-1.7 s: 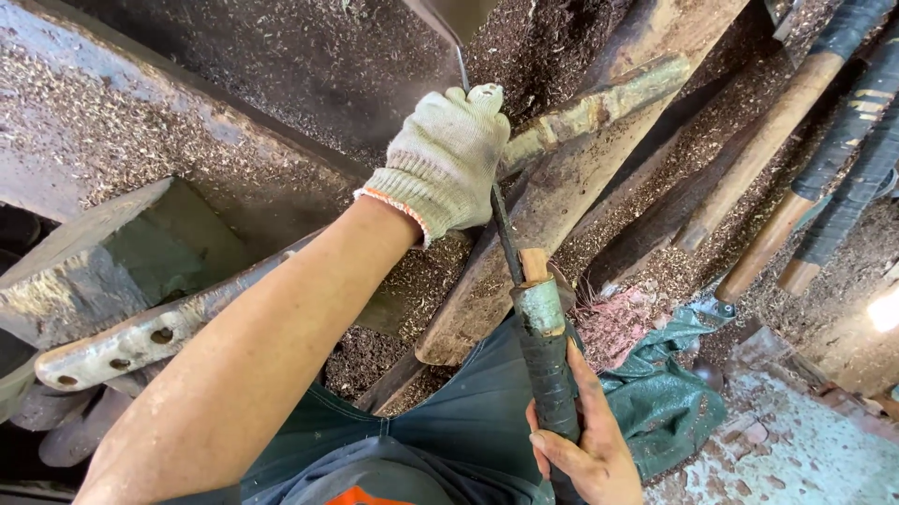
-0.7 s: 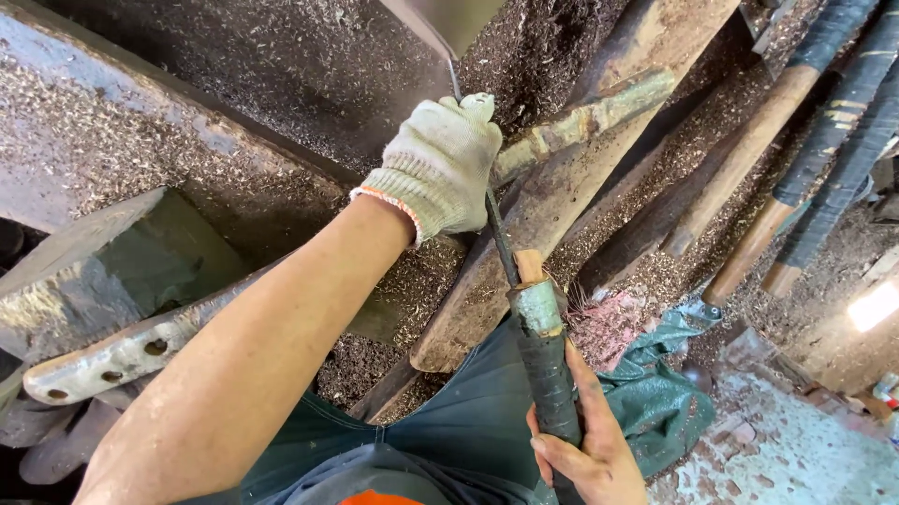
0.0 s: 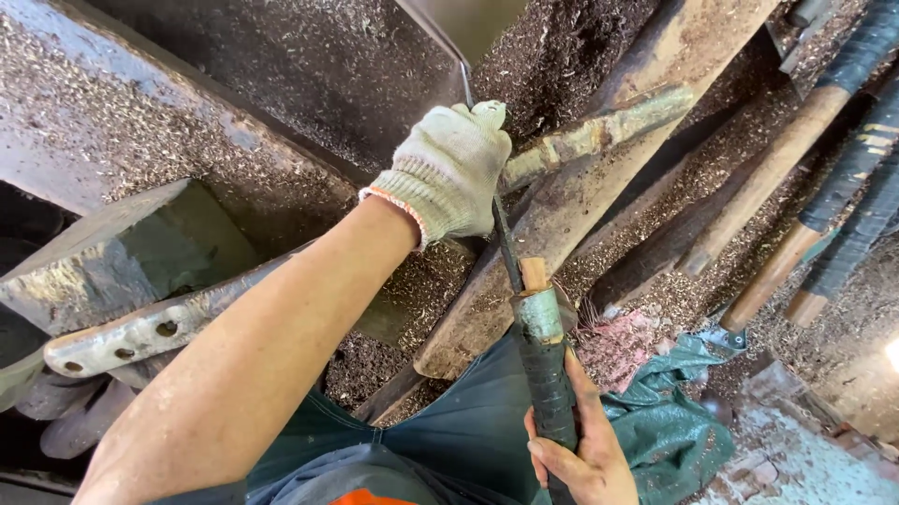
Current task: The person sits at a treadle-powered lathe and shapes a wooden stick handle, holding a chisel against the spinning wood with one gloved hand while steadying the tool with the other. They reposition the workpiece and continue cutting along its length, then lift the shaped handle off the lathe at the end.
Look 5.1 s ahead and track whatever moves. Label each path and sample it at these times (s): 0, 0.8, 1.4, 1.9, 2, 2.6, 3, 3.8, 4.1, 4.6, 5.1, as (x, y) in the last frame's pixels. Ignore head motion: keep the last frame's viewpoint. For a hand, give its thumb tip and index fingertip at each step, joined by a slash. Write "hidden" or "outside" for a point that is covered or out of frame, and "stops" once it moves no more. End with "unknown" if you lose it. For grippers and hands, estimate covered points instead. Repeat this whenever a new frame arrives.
long chisel with black-wrapped handle: (541, 328) (538, 313) (540, 319) (548, 318) (549, 317) (551, 305) (560, 318) (546, 314) (544, 308) stops
left hand: (478, 197)/(471, 174) (477, 206)/(460, 166) (469, 203)/(460, 180) (478, 208)/(468, 182) (479, 207)/(469, 179) (484, 206)/(464, 174) (504, 133)/(494, 125) (517, 124)/(496, 132) (512, 120)/(494, 121) (504, 126)/(495, 121) (513, 116)/(488, 124)
right hand: (533, 448)/(566, 346) (533, 442)/(565, 335) (533, 439)/(565, 336) (544, 439)/(570, 337) (545, 439)/(572, 338) (553, 419)/(577, 321) (601, 502)/(614, 394) (550, 498)/(591, 399) (553, 491)/(590, 391) (558, 468)/(593, 379) (556, 472)/(589, 379)

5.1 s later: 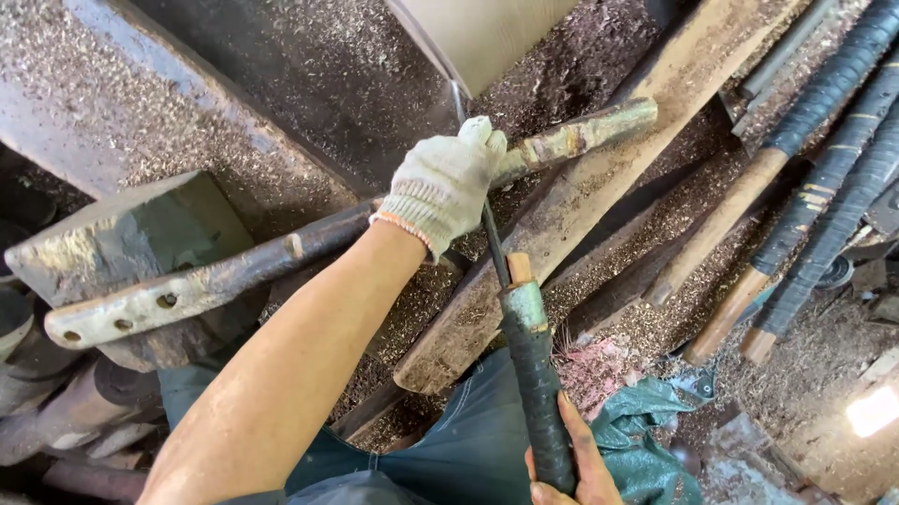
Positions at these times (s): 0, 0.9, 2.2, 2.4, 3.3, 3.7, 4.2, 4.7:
long chisel with black-wrapped handle: (525, 318) (534, 304) (544, 295) (543, 293) (545, 291) (547, 286) (543, 287) (532, 299)
left hand: (502, 141)/(477, 148) (483, 171)/(478, 134) (477, 195)/(475, 155) (479, 194)/(469, 163) (481, 198)/(474, 163) (483, 193)/(476, 165) (480, 189)/(477, 164) (466, 160)/(508, 115)
right hand: (535, 488)/(566, 396) (550, 481)/(571, 393) (569, 472)/(576, 388) (567, 464)/(574, 386) (574, 467)/(578, 383) (575, 454)/(574, 382) (565, 452)/(564, 387) (555, 483)/(559, 402)

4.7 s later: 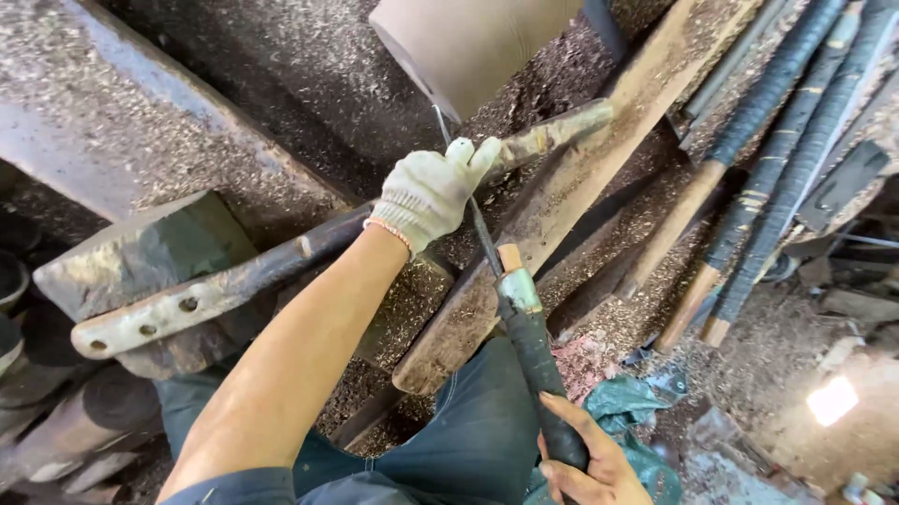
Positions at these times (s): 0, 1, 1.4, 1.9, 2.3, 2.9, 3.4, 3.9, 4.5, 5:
long chisel with black-wrapped handle: (520, 302) (529, 287) (528, 284) (532, 274) (531, 274) (530, 269) (530, 268) (534, 269) stops
left hand: (457, 177)/(493, 137) (467, 168)/(478, 146) (472, 160)/(482, 144) (473, 154)/(475, 141) (465, 160)/(475, 142) (474, 146)/(468, 139) (467, 154)/(472, 144) (477, 151)/(470, 141) (460, 182)/(471, 156) (469, 176)/(476, 151)
right hand: (547, 475)/(547, 400) (559, 451)/(555, 390) (554, 444)/(555, 385) (565, 435)/(560, 377) (567, 433)/(562, 377) (572, 427)/(565, 370) (570, 425)/(565, 370) (574, 416)/(567, 360) (576, 415)/(567, 361) (582, 412)/(573, 360)

